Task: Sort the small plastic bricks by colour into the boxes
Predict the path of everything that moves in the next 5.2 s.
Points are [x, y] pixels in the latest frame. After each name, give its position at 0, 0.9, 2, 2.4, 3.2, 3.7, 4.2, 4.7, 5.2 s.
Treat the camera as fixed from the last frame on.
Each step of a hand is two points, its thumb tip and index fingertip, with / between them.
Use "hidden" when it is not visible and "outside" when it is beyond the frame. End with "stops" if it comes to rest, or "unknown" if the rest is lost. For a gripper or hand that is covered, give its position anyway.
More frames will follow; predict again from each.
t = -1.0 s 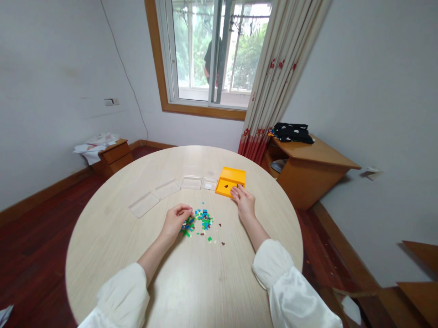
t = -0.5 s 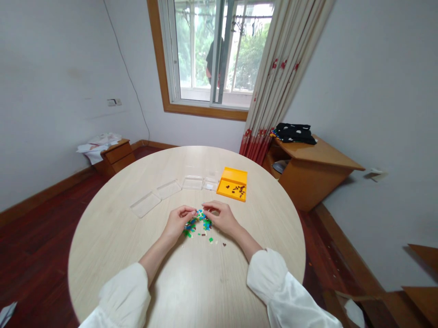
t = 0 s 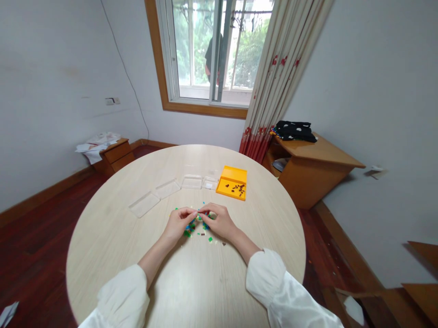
small brown brick: [220, 225] [220, 225] [222, 201] [240, 187] hidden hidden hidden hidden hidden
brown rectangular brick: [203, 234] [203, 234] [202, 230] [200, 222] [197, 214] [206, 212] [237, 187] hidden hidden
left hand: [200, 214]/[198, 217] [198, 212]/[192, 223] [202, 228]/[202, 233] [201, 223]/[201, 227] [199, 215]/[198, 216] [194, 207]/[192, 219] [189, 205]/[186, 219] [203, 219]/[201, 226] [225, 245]/[226, 249]
right hand: [201, 214]/[198, 214] [223, 215]/[220, 211] [223, 200]/[222, 199] [239, 188]/[240, 186] [199, 218]/[194, 213] [208, 211]/[205, 212] [238, 189]/[238, 185] [243, 188]/[242, 184] [228, 193]/[225, 191]

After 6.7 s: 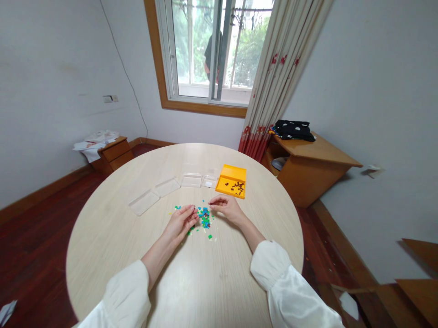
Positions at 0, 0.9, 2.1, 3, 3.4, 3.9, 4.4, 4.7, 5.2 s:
small brown brick: hidden hidden [206, 215] [206, 215] [206, 215] [204, 215] [204, 217] [204, 217] [211, 199]
left hand: [196, 207]/[194, 208] [199, 209]/[197, 211] [191, 203]/[187, 214] [195, 226]/[195, 226] [193, 226]/[195, 228] [192, 220]/[193, 225] [194, 224]/[194, 226] stops
right hand: [209, 208]/[211, 204] [237, 185]/[238, 184] [219, 193]/[219, 192] [213, 206]/[211, 207] [207, 213]/[203, 213] [208, 215]/[202, 215] [207, 218]/[203, 217] [207, 219]/[203, 218] [213, 201]/[210, 200]

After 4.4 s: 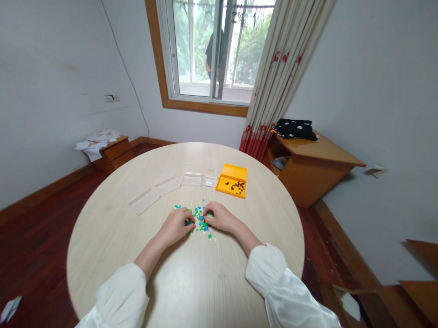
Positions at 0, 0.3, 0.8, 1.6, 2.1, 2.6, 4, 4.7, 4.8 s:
small brown brick: [204, 217] [203, 217] [211, 199] [225, 189] hidden hidden hidden hidden hidden
left hand: [194, 224]/[194, 225] [192, 223]/[195, 226] [193, 223]/[195, 226] [192, 213]/[193, 216] [195, 212]/[192, 212] [196, 215]/[196, 215] [198, 222]/[200, 224] [198, 217]/[196, 220] [197, 214]/[197, 218]
right hand: [207, 218]/[203, 217] [207, 219]/[202, 218] [213, 201]/[210, 200] [226, 192]/[224, 190] [198, 215]/[195, 209] [197, 216]/[195, 216] [240, 186]/[242, 179] [209, 221]/[203, 221] [210, 221]/[204, 222]

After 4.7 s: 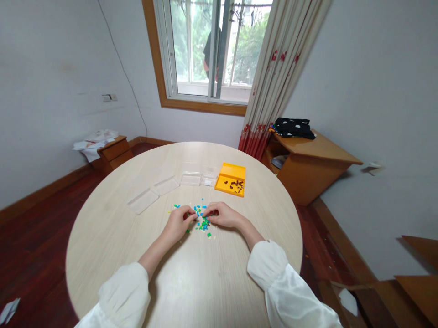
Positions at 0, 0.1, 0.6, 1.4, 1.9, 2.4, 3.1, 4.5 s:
left hand: [197, 215]/[195, 219] [196, 213]/[196, 217] [192, 212]/[193, 212] [193, 211]/[195, 213] [185, 209]/[189, 214] [192, 218]/[196, 219] [193, 220]/[196, 222] unknown
right hand: [208, 220]/[203, 220] [209, 220]/[203, 220] [213, 218]/[208, 220] [212, 215]/[209, 215] [211, 212]/[211, 216] [213, 217]/[211, 218] [216, 196]/[216, 193] [201, 207]/[199, 207]

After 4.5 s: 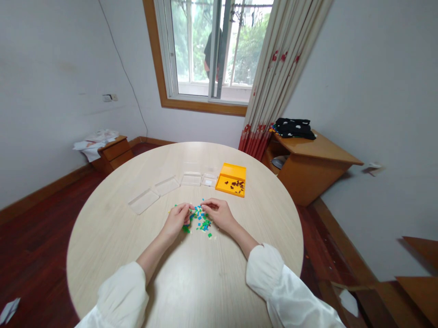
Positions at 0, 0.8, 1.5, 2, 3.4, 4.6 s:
small brown brick: hidden hidden hidden [203, 207] [194, 209] [195, 214]
right hand: [202, 207]/[200, 207] [240, 182]/[241, 187] [202, 206]/[201, 203] [204, 208]/[202, 207] [199, 210]/[193, 211] [196, 215]/[196, 220]

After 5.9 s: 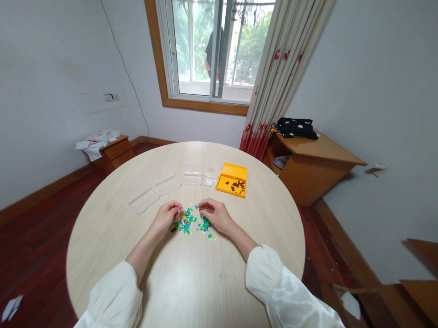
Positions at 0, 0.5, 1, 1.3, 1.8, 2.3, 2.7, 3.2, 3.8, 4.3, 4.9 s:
small brown brick: [200, 209] [225, 187] [233, 185] hidden hidden hidden hidden hidden hidden hidden hidden
small brown brick: hidden hidden hidden hidden hidden [183, 210] [191, 212] [193, 213] [237, 183] hidden hidden
left hand: [179, 212]/[182, 209] [180, 209]/[184, 210] [182, 214]/[186, 215] [182, 217]/[187, 218] [181, 217]/[185, 217] [184, 211]/[185, 213] [196, 213]/[191, 215] [196, 214]/[192, 213] [187, 215]/[188, 207] stops
right hand: [201, 211]/[197, 209] [224, 190]/[223, 188] [236, 186]/[234, 180] [234, 188]/[232, 180] [230, 190]/[226, 182] [214, 198]/[208, 192] [193, 216]/[188, 211] [194, 216]/[190, 215] [236, 185]/[235, 180] [189, 218]/[188, 216] [211, 197]/[208, 199]

